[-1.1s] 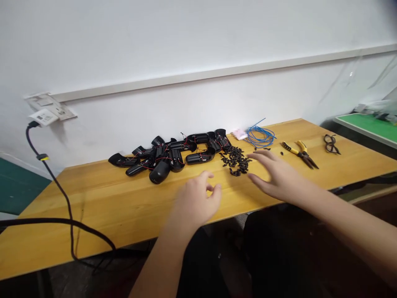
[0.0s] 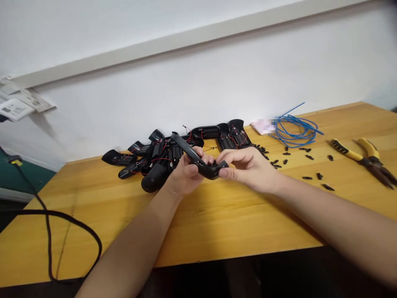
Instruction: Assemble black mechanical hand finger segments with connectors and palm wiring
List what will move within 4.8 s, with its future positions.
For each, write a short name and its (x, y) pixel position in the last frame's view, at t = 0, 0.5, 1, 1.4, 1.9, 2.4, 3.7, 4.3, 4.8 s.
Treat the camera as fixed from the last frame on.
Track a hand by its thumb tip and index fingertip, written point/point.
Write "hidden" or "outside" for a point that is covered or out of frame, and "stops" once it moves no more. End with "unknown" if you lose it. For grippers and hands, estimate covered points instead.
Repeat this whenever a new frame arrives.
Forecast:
black plastic shell with wires: (198, 161) (202, 165) (207, 164) (206, 162) (209, 159) (207, 157) (215, 152) (217, 163) (223, 160)
small black plastic connector: hidden (240, 171) (227, 163) (223, 161) (219, 164) (218, 166) hidden hidden hidden
left hand: (198, 165)/(201, 153) (201, 170)/(204, 160) (207, 170)/(210, 158) (209, 169)/(208, 157) (216, 169)/(214, 158) (219, 170)/(214, 160) (212, 177)/(200, 140) (220, 183)/(216, 153) (223, 182)/(211, 154)
right hand: (220, 169)/(221, 171) (244, 175)/(243, 174) (228, 167)/(227, 168) (224, 168)/(221, 168) (218, 170)/(223, 175) (217, 170)/(222, 175) (229, 164)/(232, 165) (228, 178)/(233, 177) (228, 186)/(236, 132)

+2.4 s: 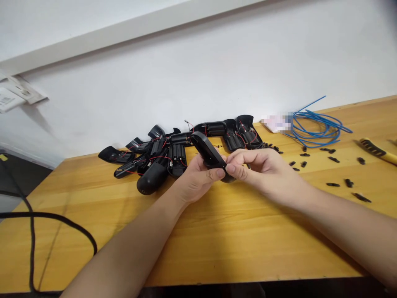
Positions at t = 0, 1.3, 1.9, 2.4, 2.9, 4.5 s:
black plastic shell with wires: (212, 156) (223, 149) (224, 163) (234, 160) (238, 161) (243, 167)
left hand: (227, 172)/(220, 159) (218, 181)/(203, 135) (227, 187)/(223, 151) (231, 188)/(217, 152) (231, 186)/(226, 149) (244, 212)/(237, 149)
right hand: (224, 173)/(229, 179) (240, 165)/(242, 167) (238, 183)/(245, 182) (238, 193)/(253, 122) (238, 188)/(244, 128) (232, 197)/(242, 147)

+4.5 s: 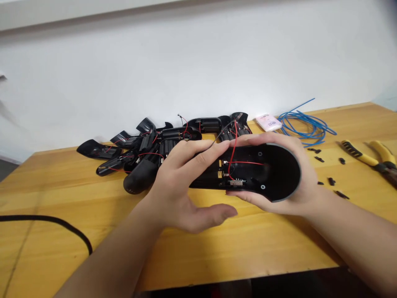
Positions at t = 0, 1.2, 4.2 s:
black plastic shell with wires: (243, 170) (223, 191) hidden
left hand: (241, 216)/(237, 149) (220, 206)/(219, 177) (222, 180)/(217, 188)
right hand: (228, 199)/(241, 147) (221, 218)/(213, 170) unknown

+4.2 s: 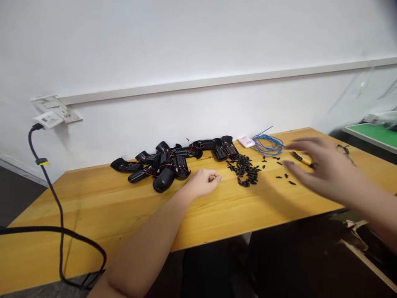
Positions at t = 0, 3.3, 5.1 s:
black plastic shell with wires: (220, 150) (307, 181) hidden
left hand: (220, 178)/(217, 185) (218, 172)/(212, 152) (222, 174)/(216, 154)

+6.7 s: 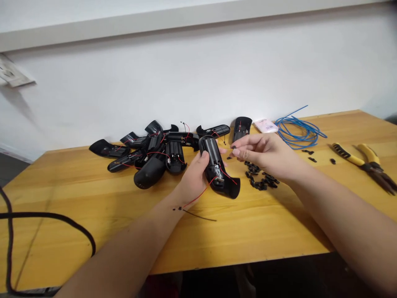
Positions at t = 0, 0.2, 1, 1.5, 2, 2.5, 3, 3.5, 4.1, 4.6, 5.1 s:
small black plastic connector: (233, 148) (230, 153) hidden hidden hidden hidden hidden hidden (235, 160) (232, 169) (232, 165)
left hand: (211, 147)/(220, 147) (209, 145)/(214, 146) (218, 151)/(228, 152) (215, 150)/(223, 150) (211, 150)/(218, 152) (212, 153)/(220, 150) (210, 150)/(217, 147) (230, 182)/(219, 146) (224, 177)/(210, 148) (218, 179)/(208, 154) (226, 178)/(213, 155)
right hand: (230, 153)/(231, 150) (228, 157)/(229, 157) (226, 184)/(224, 189) (220, 180)/(221, 178) (220, 179)/(220, 174) (219, 185)/(219, 177) (215, 180)/(214, 173) (224, 176)/(230, 178) (236, 161)/(236, 161) (232, 171)/(228, 167) (232, 177)/(235, 163)

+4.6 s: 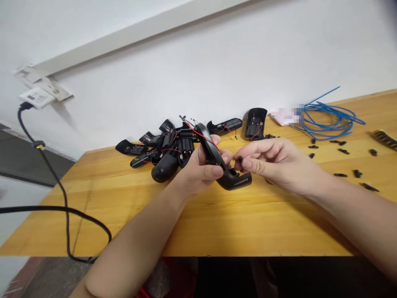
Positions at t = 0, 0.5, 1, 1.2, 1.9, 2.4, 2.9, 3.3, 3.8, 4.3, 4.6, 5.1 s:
black plastic shell with wires: (220, 161) (224, 156) (226, 159) (223, 170) (227, 179) (230, 182) (231, 170) (231, 167) (219, 156) (230, 149) (235, 153) (234, 152)
small black plastic connector: (239, 161) (238, 157) (238, 156) (239, 173) (234, 179) hidden hidden hidden hidden hidden hidden hidden
left hand: (224, 171)/(215, 148) (233, 171)/(221, 149) (224, 162)/(222, 147) (220, 157)/(230, 155) (240, 167)/(244, 175) (245, 171)/(247, 178) (241, 164)/(243, 162) (239, 170)/(237, 159) (235, 164)/(216, 148) (242, 177)/(218, 136) (242, 190)/(213, 128) (240, 184)/(216, 135)
right hand: (238, 164)/(235, 160) (238, 169)/(241, 156) (238, 159)/(238, 159) (239, 174)/(240, 176) (234, 189)/(237, 187) (238, 186)/(241, 187) (235, 179)/(241, 161) (232, 174)/(238, 161) (225, 180)/(223, 161) (239, 175)/(247, 125) (242, 183)/(255, 125) (242, 185)/(252, 125)

